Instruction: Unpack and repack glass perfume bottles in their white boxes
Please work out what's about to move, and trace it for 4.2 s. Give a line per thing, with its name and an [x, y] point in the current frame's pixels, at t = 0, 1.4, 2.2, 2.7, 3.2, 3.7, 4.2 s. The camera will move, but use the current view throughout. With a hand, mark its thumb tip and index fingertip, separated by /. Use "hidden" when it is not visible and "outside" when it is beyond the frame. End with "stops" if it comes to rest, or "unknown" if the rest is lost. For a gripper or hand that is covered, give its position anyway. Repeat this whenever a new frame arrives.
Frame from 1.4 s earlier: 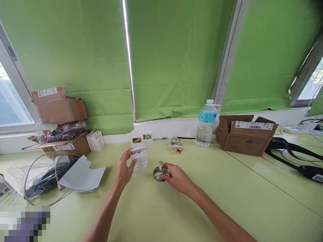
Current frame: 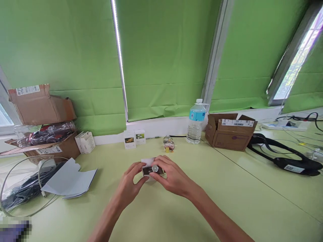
left hand: [147, 176]/[148, 166] [146, 175]/[147, 168] [146, 165]/[145, 163] [145, 168]/[146, 161] [145, 166]/[147, 162] [146, 169]/[145, 161] [147, 171]/[149, 173]
right hand: [153, 174]/[151, 169] [156, 171]/[156, 174] [158, 165]/[154, 157] [159, 163]/[152, 161] [159, 163]/[153, 161] [159, 165]/[155, 159] [151, 181]/[150, 169]

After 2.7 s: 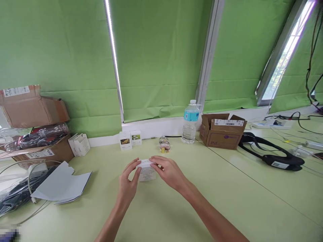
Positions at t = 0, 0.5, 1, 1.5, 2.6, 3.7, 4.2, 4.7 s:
white perfume box: [146, 171] [146, 171] [146, 170] [147, 168] [143, 163] [137, 139] stops
left hand: [140, 169]/[141, 162] [140, 167]/[142, 163] [141, 170]/[140, 162] [142, 172]/[144, 174] [136, 171]/[134, 169] [133, 168]/[136, 173] [132, 171]/[134, 173] [131, 167]/[128, 174]
right hand: [153, 164]/[147, 162] [154, 164]/[148, 162] [154, 166]/[151, 160] [146, 181]/[145, 170] [147, 170]/[148, 163] [137, 147]/[142, 144] [111, 148]/[112, 149] [80, 155]/[80, 151]

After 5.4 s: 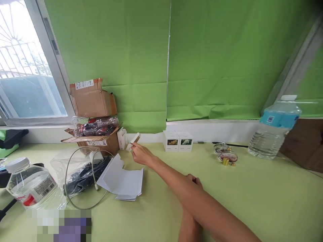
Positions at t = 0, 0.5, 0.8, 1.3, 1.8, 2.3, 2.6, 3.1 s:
white perfume box: [133, 143] [181, 152] [193, 160] [204, 172] [209, 174] stops
right hand: [134, 153]/[132, 153] [181, 157]/[176, 155] [192, 170]/[190, 174] [223, 178]/[232, 193] [227, 194]/[233, 205] [224, 197]/[230, 206] [221, 197]/[228, 207] [221, 196]/[227, 206]

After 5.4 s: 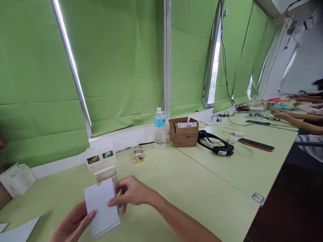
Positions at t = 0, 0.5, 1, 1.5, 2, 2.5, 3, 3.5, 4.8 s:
white perfume box: [106, 176] [106, 176] [106, 178] [115, 195] [114, 193] stops
white folding cardboard insert: [102, 207] [116, 206] [120, 198] [112, 174] [113, 169] [117, 166] [116, 168] [114, 170] [113, 179]
left hand: [96, 211]/[97, 199] [111, 215]/[116, 203] [103, 185]/[102, 176] [106, 190]/[106, 179] [106, 189]/[99, 179] [106, 188]/[104, 179] [108, 190]/[105, 184] [107, 191]/[104, 183] [107, 192]/[99, 175]
right hand: [111, 211]/[110, 202] [121, 212]/[121, 202] [121, 195]/[121, 193] [116, 170]/[116, 168] [116, 165]/[116, 166] [121, 164]/[121, 164] [118, 166]/[120, 166] [113, 165]/[115, 157] [116, 171]/[114, 170]

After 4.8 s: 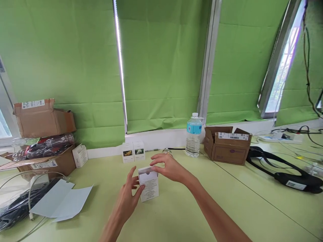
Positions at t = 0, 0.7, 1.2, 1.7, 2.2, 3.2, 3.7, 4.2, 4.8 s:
white perfume box: [149, 186] [136, 177] [136, 175] stops
white folding cardboard insert: [147, 175] [135, 166] stops
round pinkish glass perfume bottle: [169, 159] [169, 159] [168, 159] [169, 162] [164, 180] [154, 188] stops
gold perfume cap: [167, 163] [167, 163] [166, 164] [166, 166] [165, 188] [157, 199] stops
small gold spray nozzle: [172, 165] [172, 165] hidden hidden hidden [174, 184] [176, 183] [177, 182] [162, 180]
left hand: [143, 185]/[136, 167] [135, 183]/[133, 175] [133, 183]/[132, 174] [129, 177]/[125, 172] [147, 186]/[147, 186] [152, 191]/[150, 186] [152, 192]/[150, 187] stops
right hand: [153, 168]/[150, 167] [174, 160]/[173, 159] [169, 158]/[170, 155] [169, 163]/[170, 162] [166, 183]/[165, 179] [175, 188]/[170, 184] [175, 182]/[172, 187] [180, 186]/[178, 187] [164, 182]/[161, 179]

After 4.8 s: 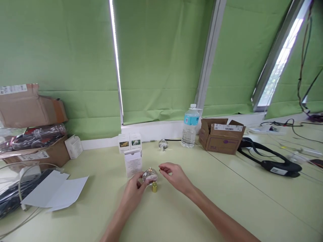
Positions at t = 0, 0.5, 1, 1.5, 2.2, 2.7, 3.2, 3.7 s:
small gold spray nozzle: [160, 169] [149, 168] stops
right hand: [162, 171]/[158, 169] [152, 169]/[148, 168] [153, 170]/[150, 172] [151, 170]/[150, 173] [155, 171]/[153, 166] [151, 170]/[146, 167] [152, 169]/[148, 166] [153, 173]/[150, 169]

